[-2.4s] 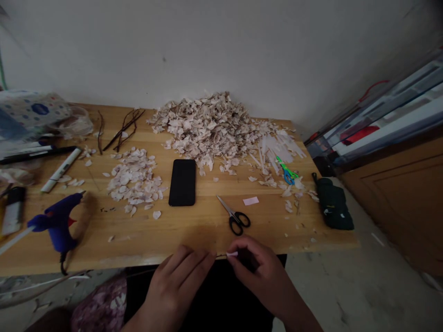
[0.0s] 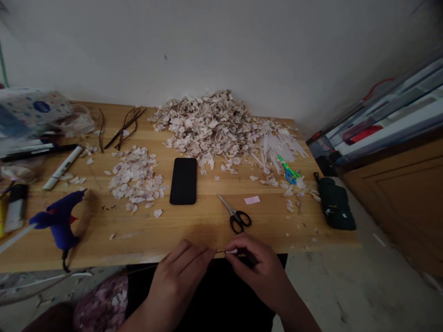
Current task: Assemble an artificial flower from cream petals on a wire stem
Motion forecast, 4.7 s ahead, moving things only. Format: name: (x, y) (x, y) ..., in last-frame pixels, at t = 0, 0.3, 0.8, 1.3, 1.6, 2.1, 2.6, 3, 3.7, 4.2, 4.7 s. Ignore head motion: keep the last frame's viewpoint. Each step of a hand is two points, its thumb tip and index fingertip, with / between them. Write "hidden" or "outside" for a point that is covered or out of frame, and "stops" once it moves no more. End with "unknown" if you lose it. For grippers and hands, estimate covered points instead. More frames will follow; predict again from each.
brown wire stem with pink tip: (220, 252) (220, 252) (220, 250) (221, 251) (219, 250) (209, 198) (209, 191) (212, 193) (220, 200) stops
left hand: (207, 267)/(217, 257) (207, 265)/(217, 254) (206, 264)/(217, 253) (207, 265)/(217, 254) (212, 256)/(219, 253) (207, 204)/(210, 204) (208, 194)/(211, 198) (211, 195)/(214, 197) (222, 208)/(222, 204) stops
right hand: (229, 256)/(226, 255) (229, 254)/(226, 255) (228, 253)/(225, 246) (228, 253)/(227, 254) (242, 236)/(238, 226) (230, 219)/(236, 203) (232, 210)/(234, 199) (236, 212)/(237, 200) (234, 193)/(226, 189) (234, 195)/(227, 191) (233, 194)/(230, 185)

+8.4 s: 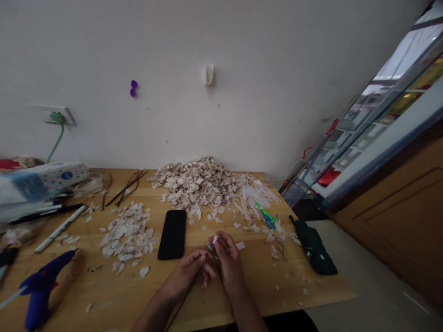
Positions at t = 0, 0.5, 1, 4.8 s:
brown wire stem with pink tip: (208, 250) (209, 251) (208, 250) (183, 291)
left hand: (209, 254)/(212, 260) (209, 255)/(212, 260) (209, 255)/(212, 260) (182, 303)/(186, 306)

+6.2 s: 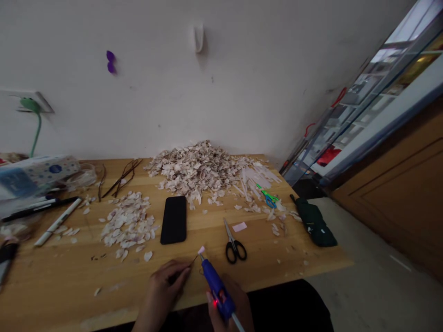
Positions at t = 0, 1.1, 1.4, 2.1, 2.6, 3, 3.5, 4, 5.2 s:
brown wire stem with pink tip: (195, 259) (195, 261) (195, 260) (195, 259) (195, 259) (183, 254) (176, 253) (177, 254) (173, 256)
blue hot glue gun: (217, 286) (215, 288) (214, 287) (213, 287) (213, 288) (221, 275) (209, 242) (203, 249) (197, 261)
left hand: (190, 266)/(193, 269) (189, 268)/(193, 270) (189, 267)/(193, 269) (190, 266)/(194, 270) (191, 266)/(193, 271) (182, 261)/(183, 268) (174, 259)/(177, 268) (173, 262)/(177, 269) (170, 263)/(174, 267)
right hand: (210, 292)/(210, 283) (209, 292)/(210, 287) (209, 292)/(210, 288) (208, 292)/(209, 286) (208, 293)/(210, 290) (216, 279)/(215, 272) (206, 240)/(211, 236) (199, 250)/(208, 247) (228, 252)/(228, 254)

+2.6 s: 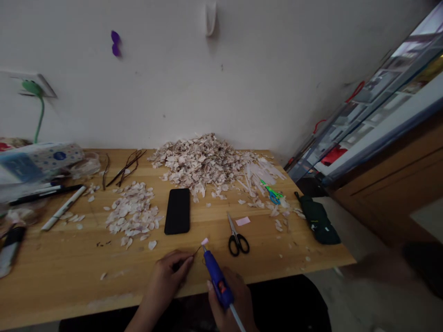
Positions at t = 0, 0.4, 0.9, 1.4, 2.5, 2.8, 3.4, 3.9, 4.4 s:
brown wire stem with pink tip: (198, 250) (187, 244) (180, 243) (181, 244) (177, 246) (167, 246) (159, 262) (157, 256) (159, 245)
blue hot glue gun: (218, 278) (227, 266) (215, 233) (208, 240) (203, 252) stops
left hand: (194, 256)/(196, 261) (185, 251)/(186, 257) (178, 249)/(180, 257) (177, 251)/(180, 258) (174, 252)/(177, 256) (164, 254)/(169, 258) (154, 267)/(160, 272) (153, 264)/(159, 270) (156, 255)/(162, 259)
right hand: (211, 282)/(212, 280) (219, 270)/(218, 262) (209, 231)/(214, 229) (202, 241)/(211, 239) (230, 244)/(230, 246) (196, 188)/(197, 190) (133, 217)/(131, 224) (133, 211)/(132, 210) (145, 208)/(148, 205)

